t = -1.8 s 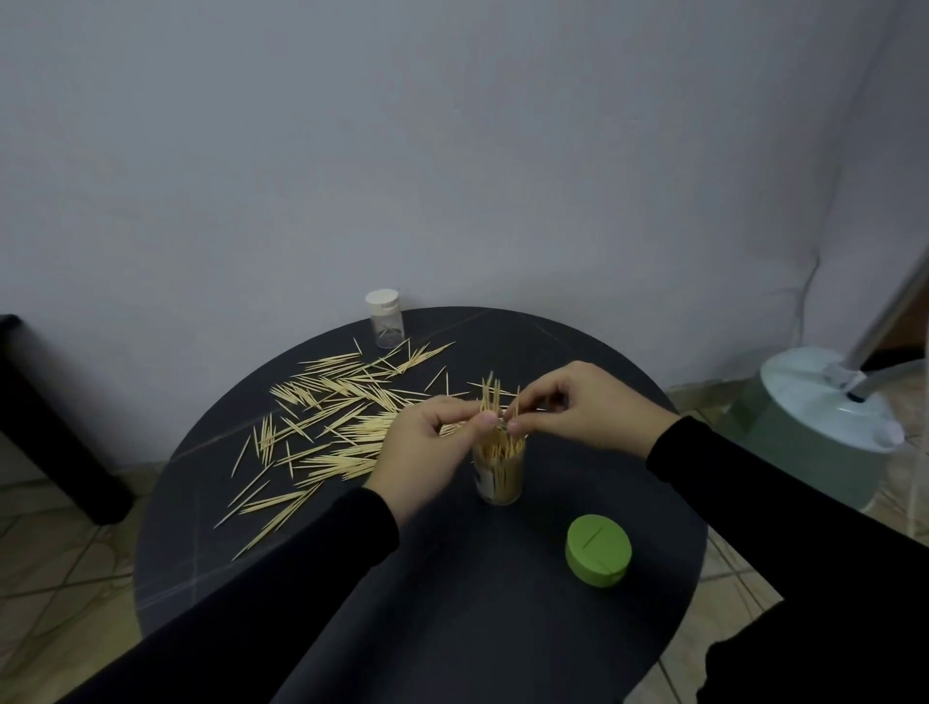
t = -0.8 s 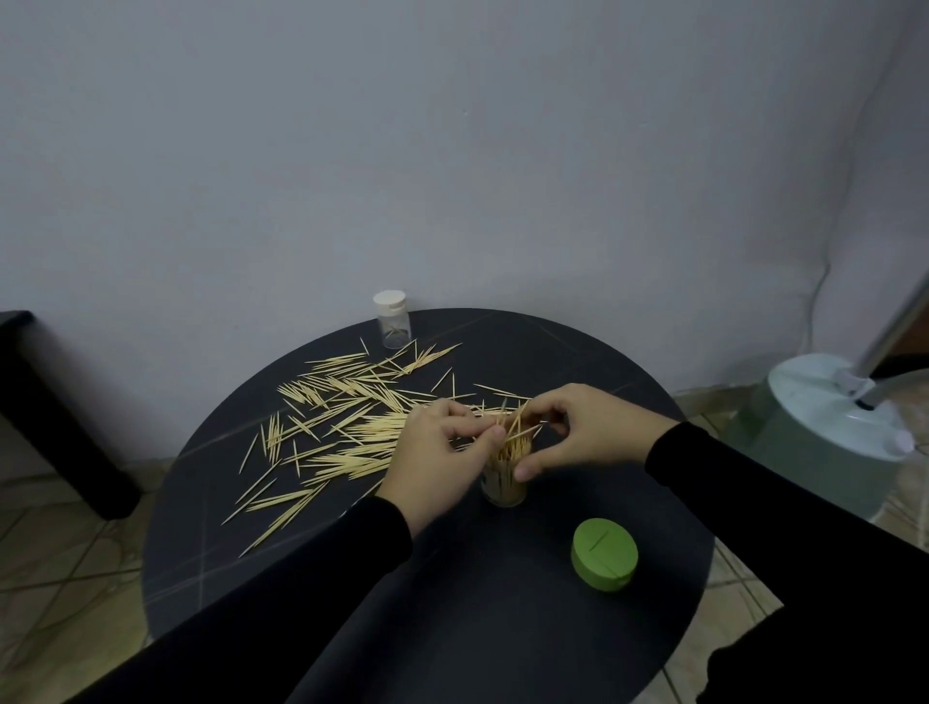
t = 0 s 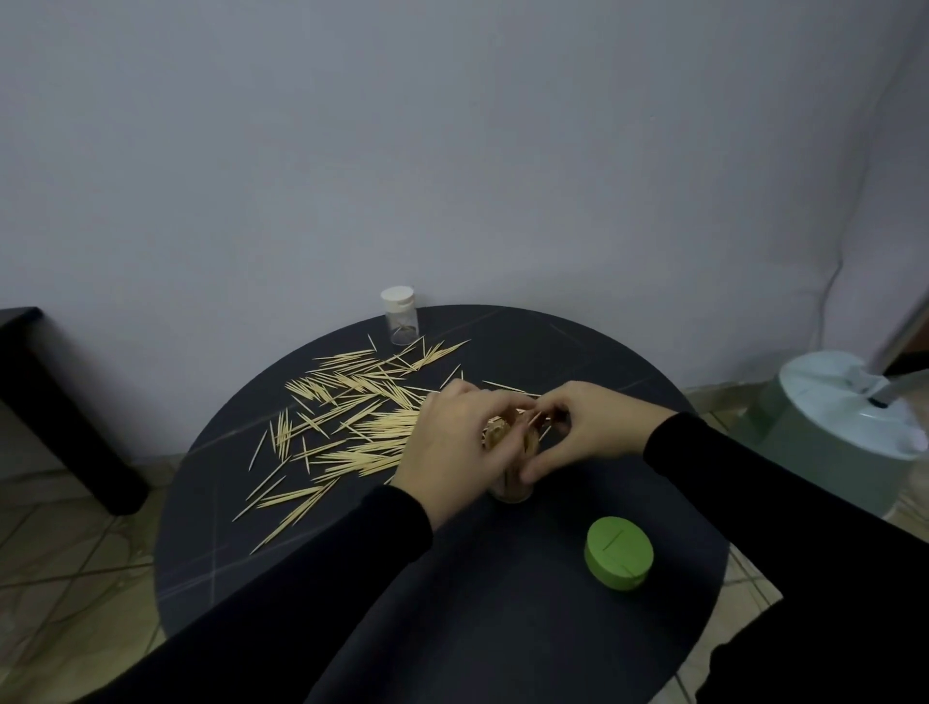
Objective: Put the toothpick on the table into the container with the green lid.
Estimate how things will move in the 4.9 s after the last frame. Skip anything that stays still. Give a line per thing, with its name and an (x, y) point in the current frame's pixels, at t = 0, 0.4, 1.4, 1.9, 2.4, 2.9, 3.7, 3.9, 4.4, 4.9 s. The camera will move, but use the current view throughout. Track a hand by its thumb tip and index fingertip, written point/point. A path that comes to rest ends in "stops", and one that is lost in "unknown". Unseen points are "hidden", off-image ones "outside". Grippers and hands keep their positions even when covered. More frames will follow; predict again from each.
small bunch of wooden toothpicks: hidden hidden hidden hidden hidden hidden (478, 371) (496, 404) (514, 415) (513, 433)
small bunch of wooden toothpicks: hidden hidden hidden hidden hidden (490, 416) (527, 354) (527, 381) (528, 413) (524, 432)
left hand: (529, 419)/(539, 399) (512, 435)/(532, 395) (530, 464)/(539, 420) (469, 433)/(468, 400) (469, 430)/(464, 422) (454, 415)/(447, 413) (480, 375)/(489, 373) (499, 399)/(506, 399) (515, 416)/(514, 391) (520, 407)/(529, 394)
right hand: (519, 474)/(512, 444) (518, 479)/(512, 441) (519, 470)/(514, 437) (535, 443)/(515, 404) (499, 414)/(486, 397) (497, 407)/(493, 402) (524, 366)/(513, 368) (524, 397)/(514, 395) (518, 428)/(518, 423) (527, 445)/(508, 402)

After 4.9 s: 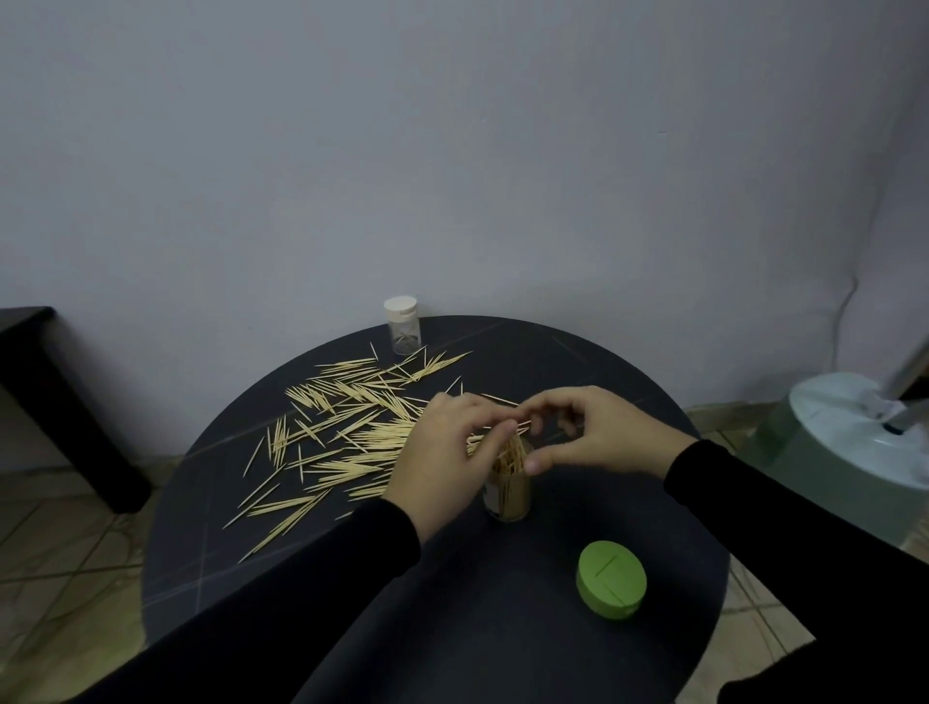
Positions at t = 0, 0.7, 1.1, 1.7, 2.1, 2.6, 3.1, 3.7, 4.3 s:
left hand: (514, 424)/(524, 411) (503, 467)/(508, 460) (525, 440)/(528, 434) (520, 495)/(515, 449) (500, 454)/(505, 425) (476, 462)/(478, 452) (450, 439)/(460, 429) (450, 434)/(445, 430) (451, 431)/(447, 427)
right hand: (519, 464)/(503, 418) (514, 484)/(497, 434) (509, 488)/(498, 448) (511, 485)/(496, 438) (528, 495)/(499, 436) (515, 441)/(518, 437) (497, 422)/(483, 387) (488, 430)/(484, 424) (500, 429)/(500, 423)

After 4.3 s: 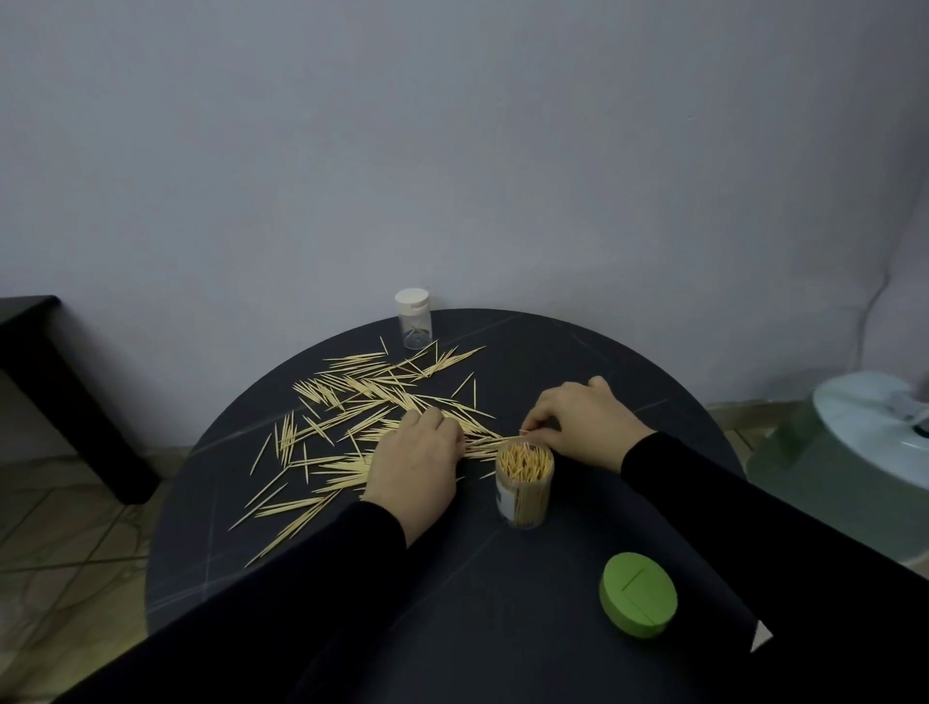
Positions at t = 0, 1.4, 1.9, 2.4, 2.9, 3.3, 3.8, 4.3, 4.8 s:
small bunch of wooden toothpicks: hidden (511, 428) (518, 459) hidden hidden hidden hidden hidden hidden
small bunch of wooden toothpicks: (504, 440) (526, 436) (531, 459) hidden hidden hidden hidden hidden hidden
left hand: (466, 432)/(462, 426) (522, 445)/(521, 439) (508, 429)/(520, 412) (529, 462)/(539, 436) (536, 496)/(544, 435) (552, 512)/(562, 426) (524, 509)/(532, 466) (505, 472)/(498, 427) (511, 439)/(510, 422)
right hand: (517, 430)/(516, 423) (520, 455)/(510, 447) (545, 496)/(518, 438) (538, 491)/(515, 438) (539, 493)/(522, 439) (542, 492)/(529, 448) (540, 492)/(525, 448) (541, 469)/(543, 427) (549, 443)/(551, 405)

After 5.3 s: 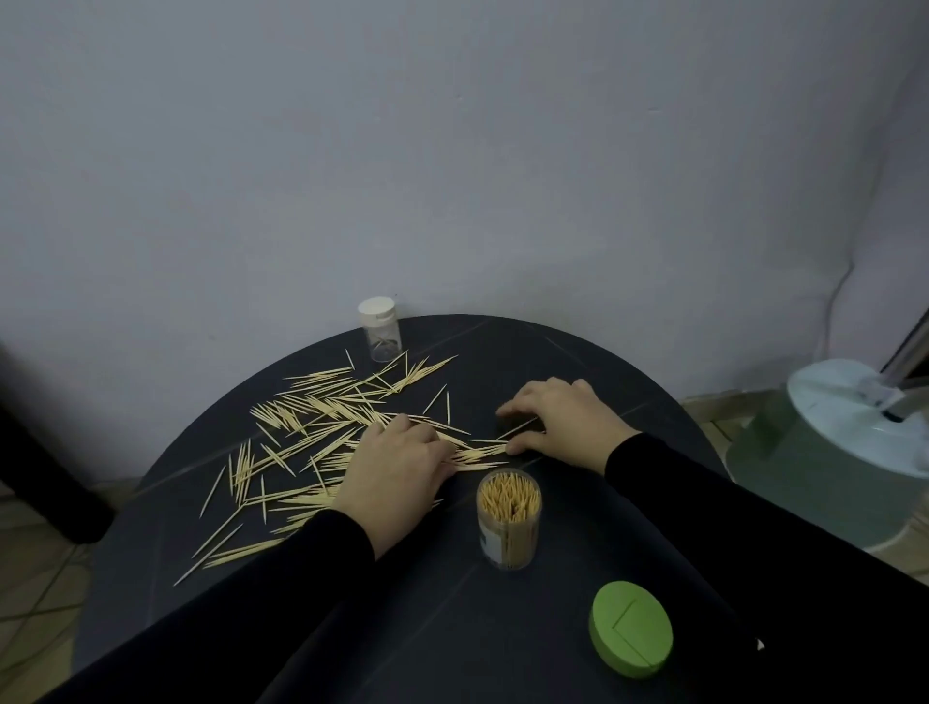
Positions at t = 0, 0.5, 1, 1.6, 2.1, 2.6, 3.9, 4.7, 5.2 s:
small bunch of wooden toothpicks: hidden hidden hidden (448, 437) (466, 395) (499, 430) (515, 499) hidden hidden
small bunch of wooden toothpicks: hidden (479, 449) (485, 446) (513, 436) (527, 393) (518, 456) (527, 492) hidden hidden
left hand: (463, 454)/(462, 439) (450, 447)/(442, 444) (441, 443)/(436, 440) (440, 433)/(438, 427) (466, 401)/(473, 394) (501, 455)/(506, 451) (513, 497)/(528, 464) (515, 510)/(520, 497) (512, 554)/(521, 470)
right hand: (504, 439)/(493, 410) (485, 436)/(482, 429) (505, 440)/(500, 424) (518, 428)/(506, 419) (520, 396)/(510, 387) (511, 474)/(513, 468) (517, 522)/(499, 480) stops

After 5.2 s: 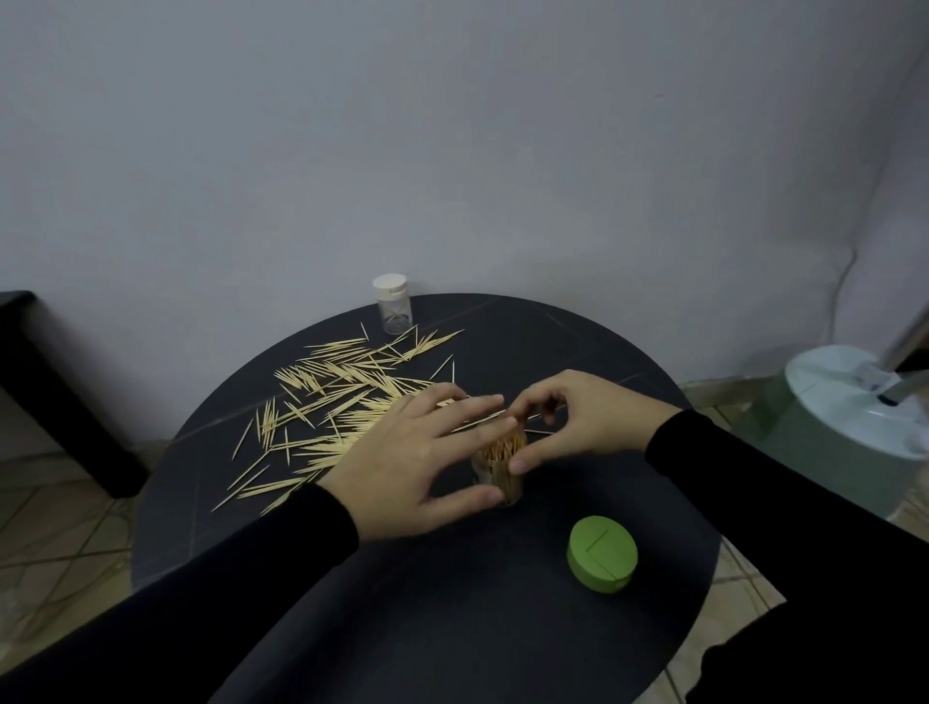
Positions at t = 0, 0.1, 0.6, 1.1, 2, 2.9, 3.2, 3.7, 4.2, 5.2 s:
small bunch of wooden toothpicks: hidden hidden hidden hidden hidden hidden (421, 384) (439, 356) (485, 419) hidden
small bunch of wooden toothpicks: hidden hidden hidden (480, 411) (452, 414) (463, 408) (470, 392) (507, 356) (505, 409) hidden
left hand: (501, 485)/(513, 419) (496, 493)/(512, 439) (441, 448)/(437, 429) (431, 428)/(426, 418) (410, 418)/(408, 418) (417, 407)/(414, 406) (420, 391)/(418, 394) (446, 362)/(450, 367) (494, 426)/(495, 426) (504, 459)/(518, 417)
right hand: (508, 461)/(495, 427) (507, 462)/(492, 424) (524, 432)/(525, 421) (494, 402)/(489, 398) (456, 404)/(451, 396) (466, 401)/(469, 395) (471, 388)/(467, 387) (500, 358)/(491, 358) (501, 410)/(492, 412) (507, 473)/(494, 427)

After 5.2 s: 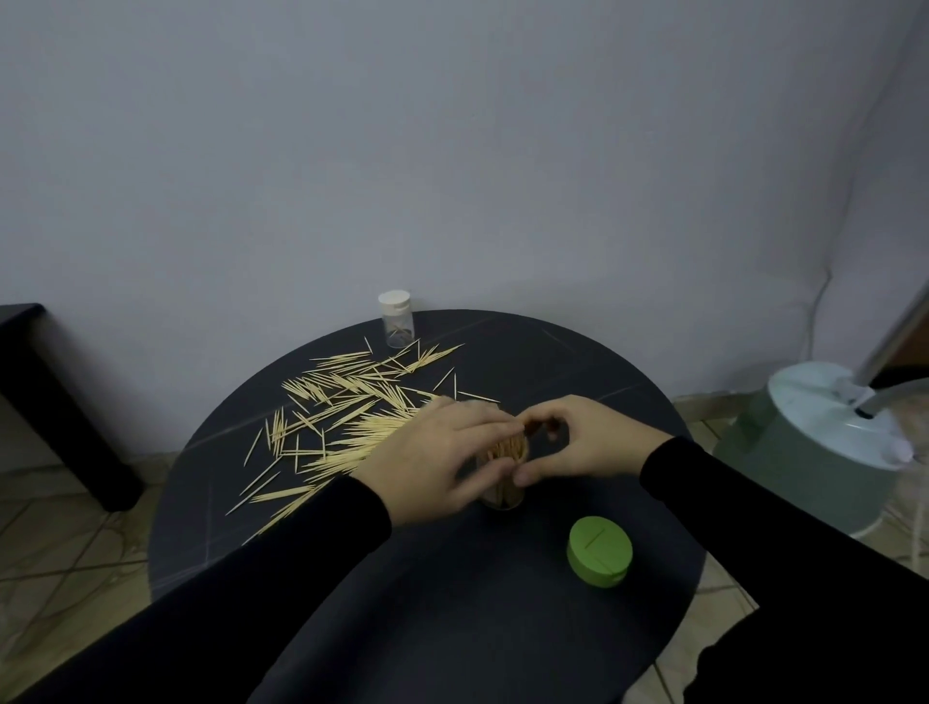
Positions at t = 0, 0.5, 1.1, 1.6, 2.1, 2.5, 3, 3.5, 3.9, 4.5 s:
small bunch of wooden toothpicks: hidden hidden hidden hidden hidden (442, 382) (495, 408) (497, 432) (503, 442) hidden
small bunch of wooden toothpicks: hidden hidden hidden (464, 427) (463, 424) (484, 371) (508, 396) (515, 429) (516, 442) hidden
left hand: (509, 461)/(520, 423) (514, 491)/(525, 421) (434, 443)/(431, 417) (425, 426)/(425, 419) (429, 417)/(426, 412) (439, 382)/(443, 381) (497, 405)/(507, 400) (506, 425)/(502, 388) (526, 496)/(520, 395) (520, 431)/(522, 391)
right hand: (510, 475)/(497, 434) (512, 475)/(500, 436) (511, 378)/(492, 392) (475, 423)/(481, 392) (472, 416)/(472, 410) (482, 383)/(473, 385) (502, 419)/(485, 416) (513, 431)/(501, 420) (517, 495)/(496, 439) (508, 483)/(490, 439)

